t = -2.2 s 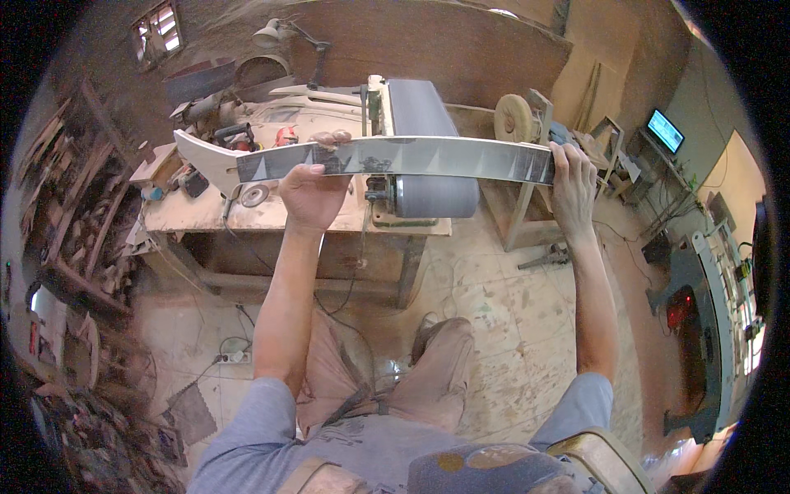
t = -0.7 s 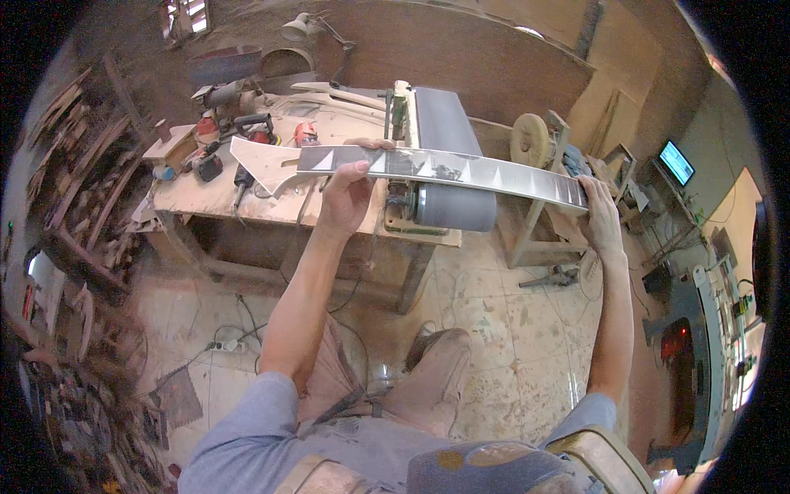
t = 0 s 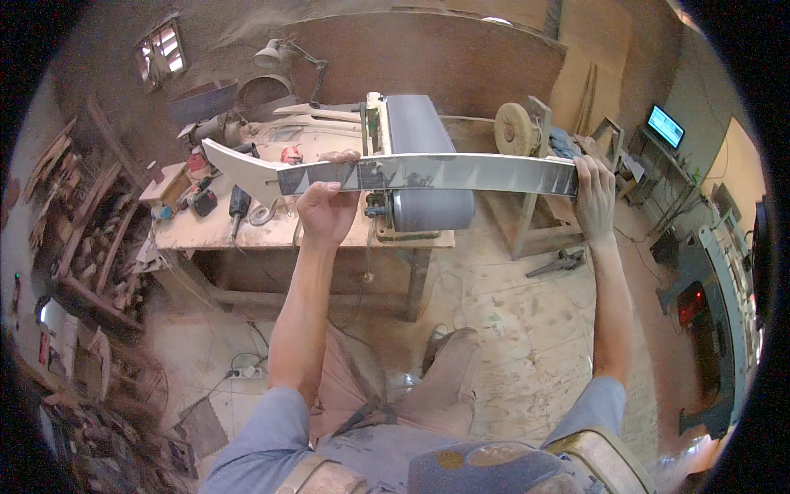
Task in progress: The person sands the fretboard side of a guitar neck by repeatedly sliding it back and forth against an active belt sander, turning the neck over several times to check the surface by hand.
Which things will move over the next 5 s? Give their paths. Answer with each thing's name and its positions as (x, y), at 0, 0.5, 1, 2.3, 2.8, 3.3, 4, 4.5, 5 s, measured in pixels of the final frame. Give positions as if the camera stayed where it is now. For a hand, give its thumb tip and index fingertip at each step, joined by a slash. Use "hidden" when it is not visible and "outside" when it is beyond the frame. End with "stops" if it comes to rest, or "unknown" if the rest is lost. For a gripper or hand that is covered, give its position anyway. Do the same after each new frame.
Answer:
wooden guitar neck with triangle inlays: (401, 172) (400, 175) (378, 199) (456, 219) (604, 141) (554, 258) (513, 202) (460, 173) (479, 170)
left hand: (329, 187)/(336, 156) (320, 182)/(331, 163) (248, 172)/(288, 161) (429, 269)/(490, 298) (446, 264)/(430, 241) (438, 266)/(414, 219) (330, 198)/(318, 169) (346, 168)/(327, 170) (368, 166)/(361, 155)
right hand: (578, 180)/(578, 155) (578, 200)/(560, 166) (593, 295)/(579, 272) (437, 426)/(435, 391) (571, 372)/(632, 341) (604, 281)/(609, 259) (574, 233)/(569, 210) (554, 190)/(547, 178) (572, 189)/(570, 168)

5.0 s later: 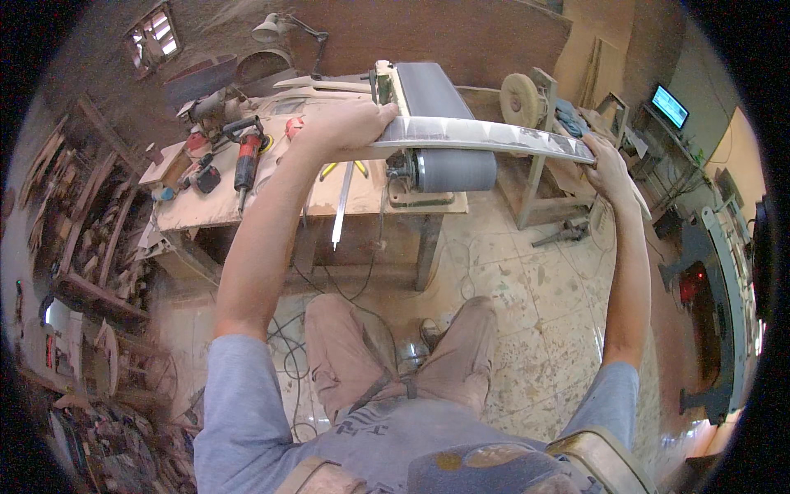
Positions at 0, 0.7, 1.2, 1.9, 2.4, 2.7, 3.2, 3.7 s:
left hand: (383, 131)/(375, 120) (402, 98)/(374, 123) (404, 99)/(375, 115) (391, 123)/(381, 115) (397, 102)/(369, 111) (384, 105)/(363, 114) (373, 115)/(363, 115) (366, 96)/(349, 103)
right hand: (584, 158)/(581, 137) (593, 148)/(593, 128) (596, 143)/(596, 130) (590, 152)/(584, 129) (597, 142)/(594, 129) (583, 148)/(584, 131) (572, 151)/(579, 132) (578, 151)/(586, 133)

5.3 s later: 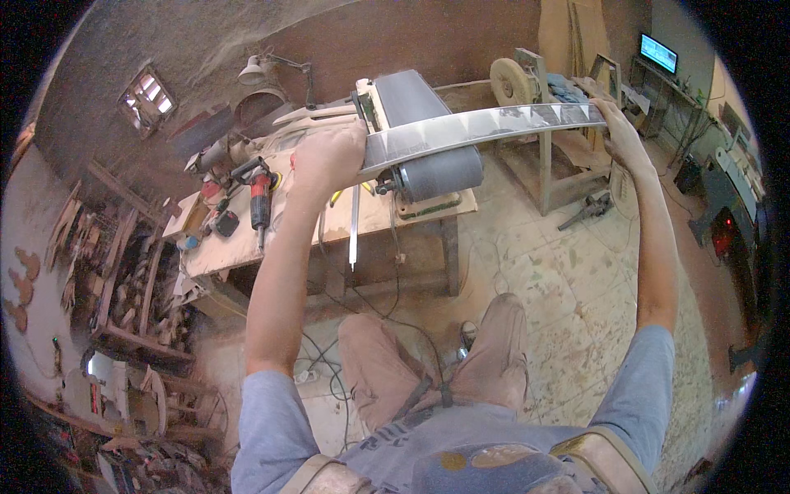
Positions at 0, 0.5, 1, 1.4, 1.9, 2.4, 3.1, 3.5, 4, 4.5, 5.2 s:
wooden guitar neck with triangle inlays: (488, 123) (487, 123) (488, 121) (485, 124) (489, 120) (486, 121) (485, 123) (470, 126) (461, 127) (452, 128) (435, 132)
left hand: (360, 135)/(352, 134) (367, 125)/(351, 143) (364, 114)/(349, 141) (367, 137)/(357, 135) (365, 118)/(346, 145) (357, 140)/(345, 139) (350, 120)/(339, 136) (333, 148)/(327, 142) (316, 132)/(309, 145) (310, 151)/(302, 157) (276, 152)/(272, 162)
right hand: (609, 131)/(594, 101) (608, 122)/(594, 96) (608, 118)/(598, 87) (600, 118)/(593, 96) (606, 115)/(598, 88) (602, 117)/(592, 91) (608, 119)/(599, 91) (597, 133)/(585, 98) (592, 127)/(584, 95) (576, 131)/(571, 99) (562, 127)/(557, 94)

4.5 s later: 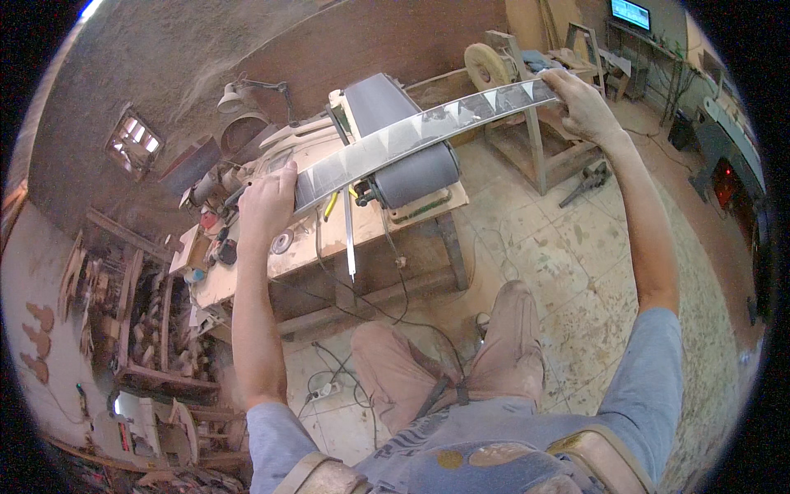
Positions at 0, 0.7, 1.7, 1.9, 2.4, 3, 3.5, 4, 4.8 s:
wooden guitar neck with triangle inlays: (426, 126) (408, 133) (389, 143) (385, 145) (382, 151) (367, 154) (359, 160) (353, 162) (350, 166)
left hand: (291, 174)/(285, 180) (257, 181)/(256, 190) (240, 193)/(242, 205) (237, 198)/(237, 209) (243, 225)/(248, 206) (224, 210)/(226, 219) (221, 228)/(222, 220) (217, 220)/(218, 229) (224, 219)/(222, 239)
right hand: (555, 106)/(543, 73) (539, 104)/(527, 72) (526, 109)/(504, 79) (523, 103)/(504, 76) (530, 129)/(495, 96) (509, 119)/(475, 87) (498, 129)/(464, 100) (492, 132)/(454, 99) (499, 141)/(457, 105)

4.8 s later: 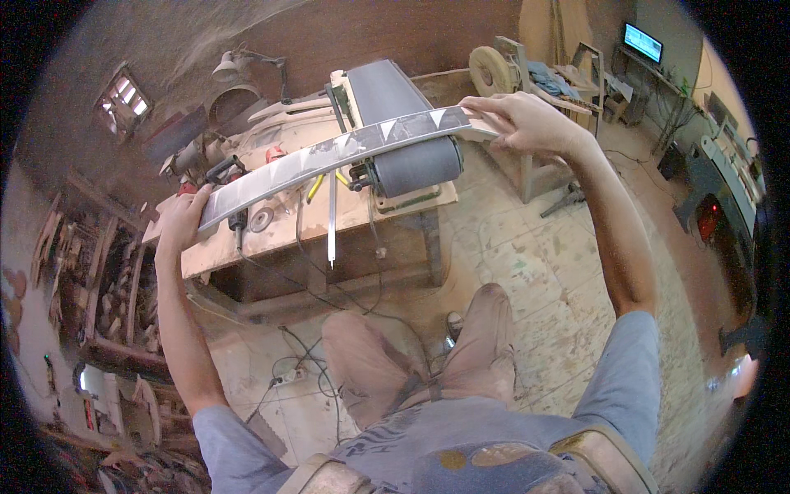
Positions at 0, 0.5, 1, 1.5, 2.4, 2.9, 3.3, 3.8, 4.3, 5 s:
wooden guitar neck with triangle inlays: (346, 148) (339, 148) (335, 150) (339, 150) (368, 137) (355, 142) (365, 140) (387, 132) (417, 124) (395, 135)
left hand: (206, 189)/(202, 211) (191, 185)/(193, 193) (195, 184)/(195, 189) (211, 206)/(208, 190) (238, 184)/(239, 160) (201, 175)/(200, 187) (219, 175)/(218, 193) (239, 158)/(235, 173) (269, 145)/(262, 162) (246, 193)/(250, 166)
right hand: (501, 144)/(464, 102) (496, 131)/(465, 91) (500, 124)/(471, 90) (512, 136)/(472, 103) (540, 134)/(512, 96) (507, 122)/(486, 88) (519, 123)/(490, 98) (545, 118)/(528, 85) (560, 121)/(544, 86) (542, 131)/(519, 99)

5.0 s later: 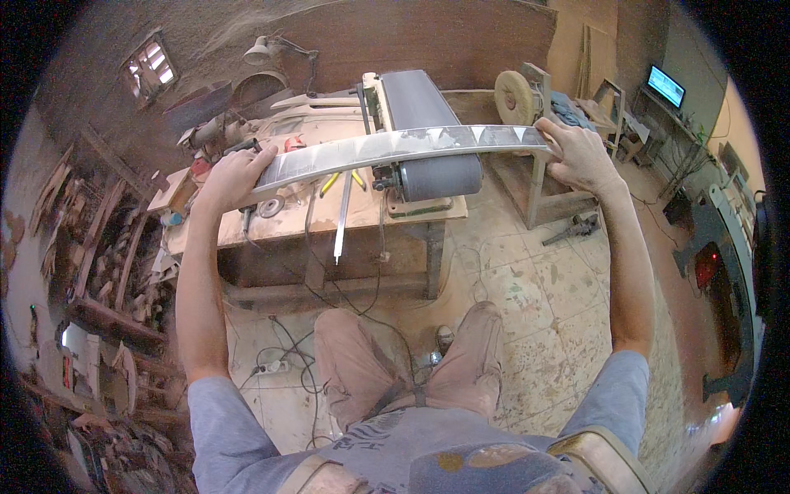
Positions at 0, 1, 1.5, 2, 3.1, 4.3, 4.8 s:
wooden guitar neck with triangle inlays: (420, 143) (405, 142) (465, 133) (487, 133) (492, 132) (489, 133) (480, 134)
left hand: (264, 176)/(272, 151) (251, 146)/(244, 160) (336, 126)/(330, 126) (359, 140)/(355, 125) (371, 131)/(356, 127) (353, 124)/(340, 131) (349, 137)/(335, 141)
right hand: (557, 160)/(541, 127) (551, 151)/(540, 114) (596, 154)/(589, 121) (605, 154)/(596, 125) (607, 146)/(603, 114) (603, 150)/(602, 119) (595, 146)/(590, 124)

